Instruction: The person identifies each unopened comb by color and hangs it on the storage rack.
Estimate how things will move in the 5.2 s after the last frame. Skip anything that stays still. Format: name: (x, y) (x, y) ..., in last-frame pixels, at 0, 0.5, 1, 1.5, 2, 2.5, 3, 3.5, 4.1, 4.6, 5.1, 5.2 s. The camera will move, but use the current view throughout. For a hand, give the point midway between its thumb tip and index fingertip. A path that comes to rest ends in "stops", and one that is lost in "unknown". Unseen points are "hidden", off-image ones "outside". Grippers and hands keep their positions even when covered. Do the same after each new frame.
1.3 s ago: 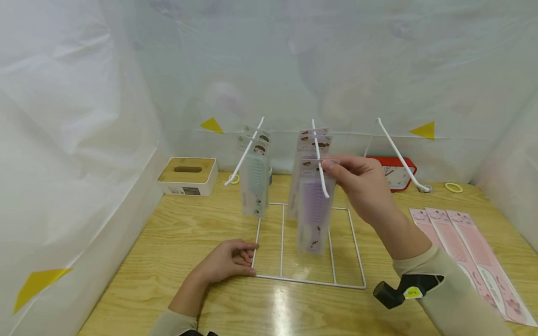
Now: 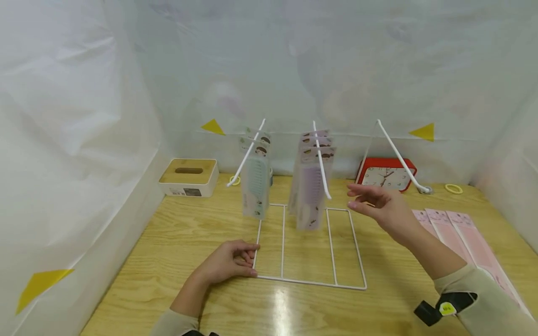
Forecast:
pink packaged comb: (425, 223) (425, 223) (425, 223) (425, 223) (434, 260) (429, 256) (418, 251) hidden (411, 230) (403, 223) (384, 194) (383, 191)
right hand: (351, 196) (383, 208) (405, 212) (412, 217) (412, 209) (415, 195) (435, 200) (445, 207) (443, 191) (423, 175) (404, 146) (402, 143)

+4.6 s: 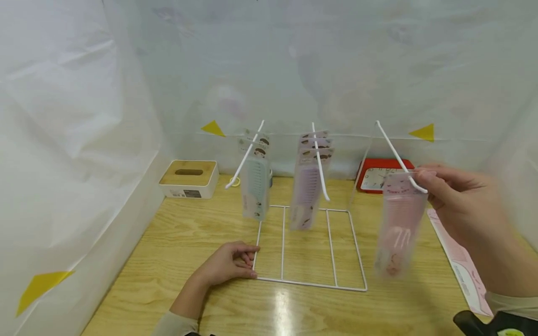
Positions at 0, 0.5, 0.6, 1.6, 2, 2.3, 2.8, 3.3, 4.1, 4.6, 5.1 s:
pink packaged comb: (400, 224) (381, 194) (380, 192) (363, 169) (368, 170) stops
pink packaged comb: (461, 263) (461, 263) (461, 263) (461, 263) (461, 263) (461, 263) (461, 263) (461, 263) (452, 265) (445, 262) (440, 254)
right hand: (422, 176) (403, 146) (401, 144) (393, 133) (416, 152) (423, 177) (428, 202) (437, 214) (433, 217) (439, 206) (454, 191)

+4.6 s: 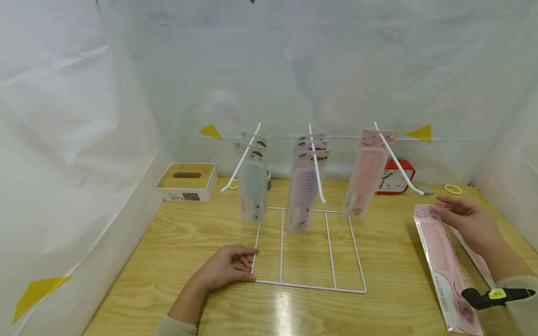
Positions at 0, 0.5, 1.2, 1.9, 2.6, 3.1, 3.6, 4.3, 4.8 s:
pink packaged comb: (442, 263) (435, 255) (408, 238) (405, 238) (394, 221) (375, 189) (373, 185) (364, 178) (364, 178)
right hand: (437, 206) (451, 192) (455, 194) (443, 186) (422, 169) (400, 141) (399, 139) (433, 178) (445, 202)

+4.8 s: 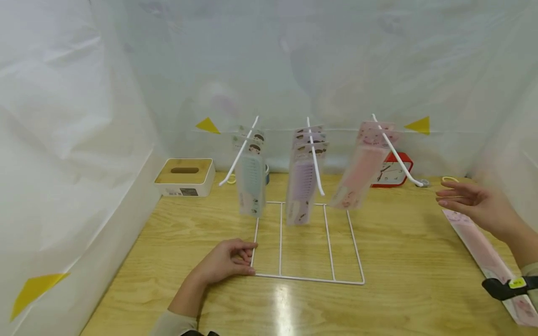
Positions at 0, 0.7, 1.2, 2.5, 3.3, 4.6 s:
pink packaged comb: (485, 256) (483, 256) (475, 265) (449, 265) (405, 231) (404, 226)
right hand: (444, 194) (457, 214) (452, 217) (465, 201) (446, 183) (441, 173)

